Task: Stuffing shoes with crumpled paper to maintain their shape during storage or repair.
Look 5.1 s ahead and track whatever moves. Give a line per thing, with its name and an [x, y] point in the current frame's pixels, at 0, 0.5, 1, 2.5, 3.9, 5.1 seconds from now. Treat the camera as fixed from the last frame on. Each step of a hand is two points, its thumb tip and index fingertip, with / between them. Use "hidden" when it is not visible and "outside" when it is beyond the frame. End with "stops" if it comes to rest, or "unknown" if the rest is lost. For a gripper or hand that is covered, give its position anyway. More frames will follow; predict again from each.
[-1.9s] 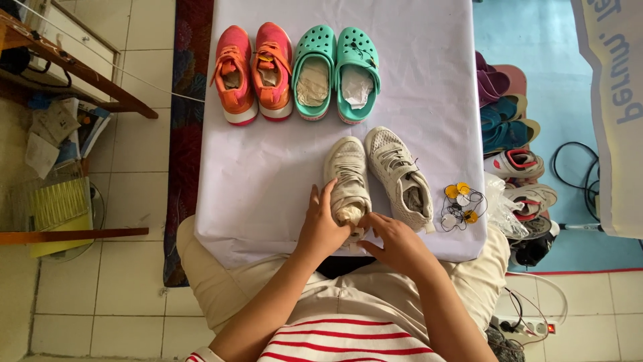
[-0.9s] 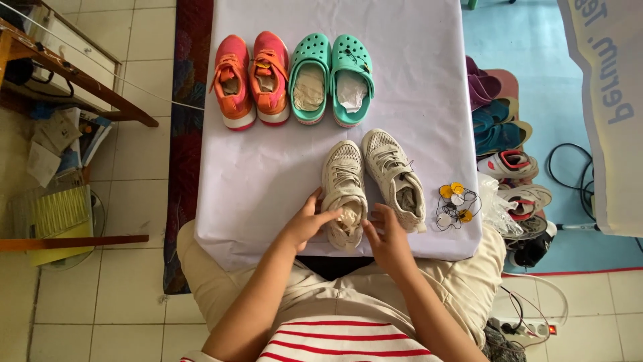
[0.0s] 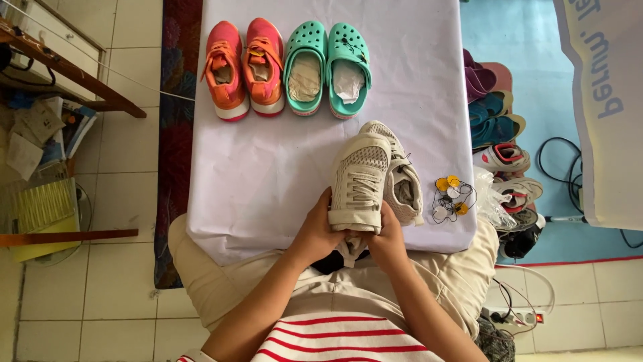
white mesh sneaker: [359, 193] [354, 188] [367, 205] [369, 215] [370, 217] [382, 207]
left hand: [364, 232]/[334, 185] [344, 226]/[329, 183] [356, 247]/[336, 179] [356, 240]/[339, 195] [363, 249]/[342, 202] [359, 243]/[353, 200]
right hand: [353, 226]/[366, 198] [350, 235]/[362, 194] [375, 209]/[389, 183] [352, 220]/[380, 196] [379, 230]/[404, 197] [379, 211]/[406, 189]

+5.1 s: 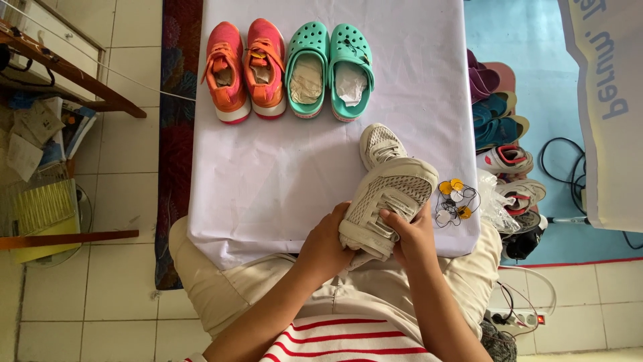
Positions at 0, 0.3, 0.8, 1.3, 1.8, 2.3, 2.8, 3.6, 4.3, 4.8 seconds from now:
white mesh sneaker: [385, 208] [384, 208] [379, 210] [373, 204] [358, 217] [355, 215] [356, 229] [350, 234] [344, 228] [333, 221]
left hand: [362, 246]/[356, 201] [375, 263]/[358, 198] [363, 247]/[352, 213] [370, 264]/[351, 204] [365, 234]/[343, 205] [365, 228]/[340, 197] [374, 225]/[346, 201] [351, 213]/[342, 206] [366, 234]/[337, 197] [352, 220]/[323, 193]
right hand: [382, 212]/[409, 190] [386, 208]/[410, 186] [384, 216]/[409, 183] [373, 230]/[402, 181] [356, 238]/[381, 189] [354, 236]/[378, 187] [357, 221]/[365, 209] [375, 219]/[363, 202] [368, 215]/[362, 199] [331, 255]/[345, 207]

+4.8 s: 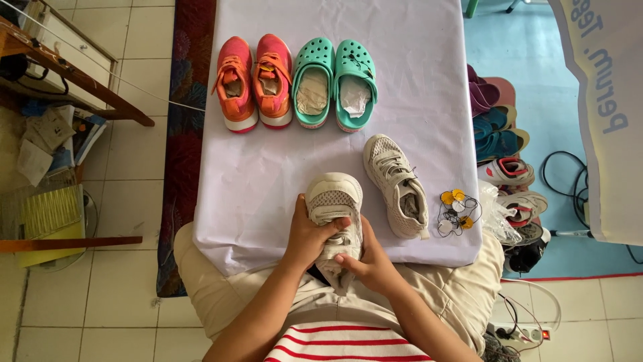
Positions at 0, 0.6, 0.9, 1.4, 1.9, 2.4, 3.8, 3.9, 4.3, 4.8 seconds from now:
white mesh sneaker: [336, 225] [349, 217] [346, 214] [345, 208] [332, 205] [315, 198] stops
white mesh sneaker: [397, 186] [397, 186] [397, 186] [397, 186] [397, 186] [397, 186] [360, 203] stops
crumpled beige paper: hidden [346, 258] [345, 254] [343, 242] [336, 231] [322, 220] hidden hidden hidden hidden
left hand: [355, 224]/[326, 198] [357, 222]/[341, 212] [360, 216]/[345, 212] [337, 211]/[323, 199] [324, 219]/[326, 209] [313, 210]/[314, 201] [346, 217]/[344, 204] stops
right hand: [334, 259]/[348, 212] [353, 240]/[360, 211] [347, 236]/[355, 210] [346, 239]/[362, 207] [342, 224]/[350, 214] [416, 202]/[438, 188] [383, 213]/[382, 196] [383, 215]/[381, 199] [381, 213]/[382, 209] [400, 210]/[397, 205]

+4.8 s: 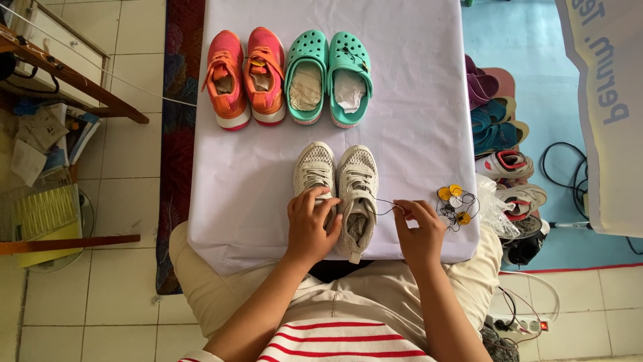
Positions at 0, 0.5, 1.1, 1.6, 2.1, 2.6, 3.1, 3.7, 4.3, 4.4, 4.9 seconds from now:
yellow tag with black string: [400, 208] [402, 205] [395, 209] [400, 212] [377, 222] [374, 223] [372, 223] [372, 215] stops
left hand: [341, 216]/[340, 202] [360, 221]/[358, 210] [379, 211]/[360, 206] [374, 210]/[371, 209] [362, 205]/[362, 206] [367, 191]/[361, 192] [363, 194]/[355, 190] [372, 198]/[354, 189] [370, 196]/[357, 188] [370, 196]/[359, 187] [362, 219]/[352, 217]
right hand: [397, 208]/[394, 203] [405, 207]/[400, 202] [405, 215]/[393, 204] [404, 215]/[403, 211] [384, 226]/[376, 226] [381, 228]/[374, 228] [379, 226]/[370, 224] [379, 221]/[371, 219] [362, 223]/[363, 217] [359, 224]/[363, 218] [378, 218]/[382, 214]

